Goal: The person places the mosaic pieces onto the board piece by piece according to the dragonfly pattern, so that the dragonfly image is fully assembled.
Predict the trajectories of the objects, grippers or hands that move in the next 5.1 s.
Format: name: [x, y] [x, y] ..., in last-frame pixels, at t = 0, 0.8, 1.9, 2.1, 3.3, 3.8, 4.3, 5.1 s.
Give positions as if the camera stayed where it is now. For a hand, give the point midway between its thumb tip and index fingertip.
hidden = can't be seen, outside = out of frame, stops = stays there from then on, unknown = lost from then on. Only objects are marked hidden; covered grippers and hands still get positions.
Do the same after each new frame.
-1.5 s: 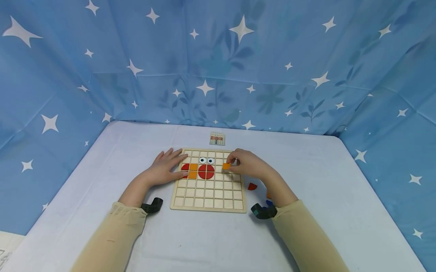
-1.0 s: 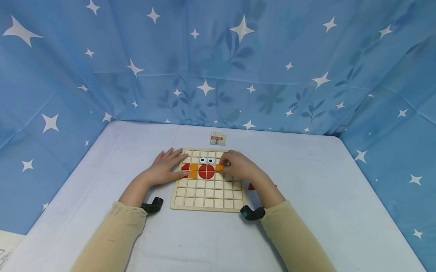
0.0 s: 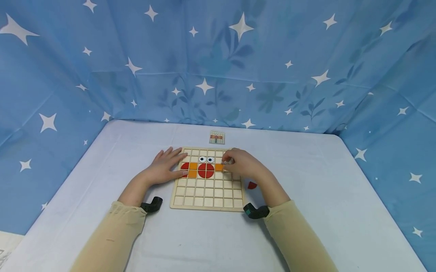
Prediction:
red quarter-circle tile: [252, 185] [252, 185] [255, 179] [255, 176] [253, 174] [246, 166] [230, 165] [226, 167]
right hand: [226, 166] [257, 180] [257, 180] [258, 176] [257, 177] [250, 169] [232, 168] [229, 169]

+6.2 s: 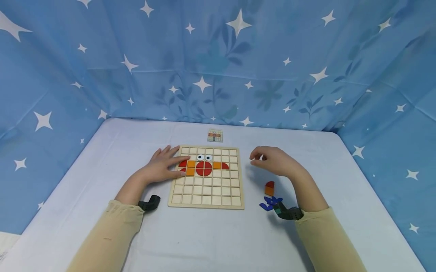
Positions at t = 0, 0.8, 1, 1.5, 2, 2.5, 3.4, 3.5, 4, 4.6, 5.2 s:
orange square tile: [269, 191] [269, 191] [266, 187] [263, 181] [263, 180] [263, 179] [259, 172] [257, 170] [231, 168] [219, 172] [217, 173]
right hand: [254, 162] [272, 190] [270, 186] [265, 182] [266, 181] [267, 181] [265, 174] [263, 172] [235, 169] [222, 173] [221, 174]

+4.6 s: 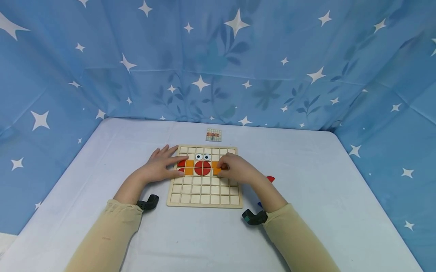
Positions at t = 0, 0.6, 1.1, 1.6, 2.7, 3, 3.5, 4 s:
right hand: [221, 173] [219, 173] [221, 171] [249, 165] [269, 180] [270, 180] [269, 178] [268, 174]

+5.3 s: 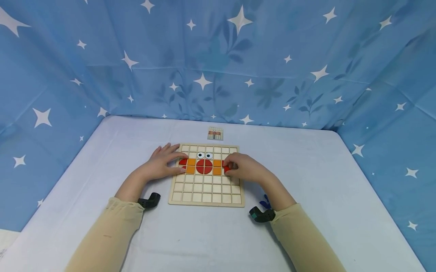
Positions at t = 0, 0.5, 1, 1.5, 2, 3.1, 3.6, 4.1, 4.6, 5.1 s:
blue half-circle tile: [266, 197] [266, 197] [266, 197] [266, 197] [266, 197] [265, 191] [264, 188] [263, 183] [241, 171] [217, 169]
right hand: [227, 171] [227, 171] [227, 171] [231, 168] [255, 171] [268, 192] [268, 191] [267, 185] [245, 174] [220, 171]

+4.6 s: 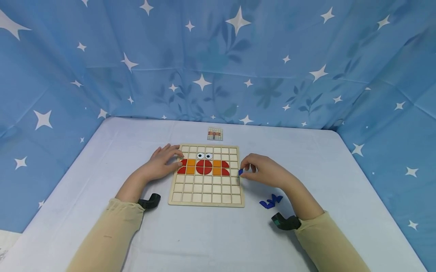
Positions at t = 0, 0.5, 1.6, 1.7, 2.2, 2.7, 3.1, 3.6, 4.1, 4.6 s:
blue half-circle tile: [240, 172] [216, 170] [201, 178] stops
right hand: [244, 174] [219, 172] [203, 181] [203, 181] [202, 182] [203, 180] [207, 176] [243, 170] [271, 185] [276, 193]

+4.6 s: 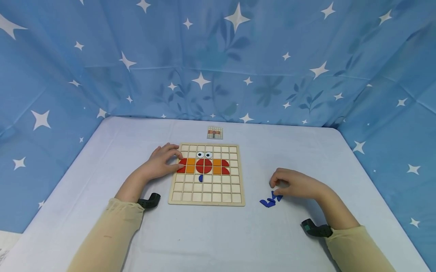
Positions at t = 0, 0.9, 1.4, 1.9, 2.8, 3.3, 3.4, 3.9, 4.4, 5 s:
blue half-circle tile: [274, 194] [272, 189] [272, 187] [271, 186] [223, 171] [207, 175] [207, 175] stops
right hand: [276, 192] [274, 189] [275, 188] [274, 187] [226, 174] [210, 177] stops

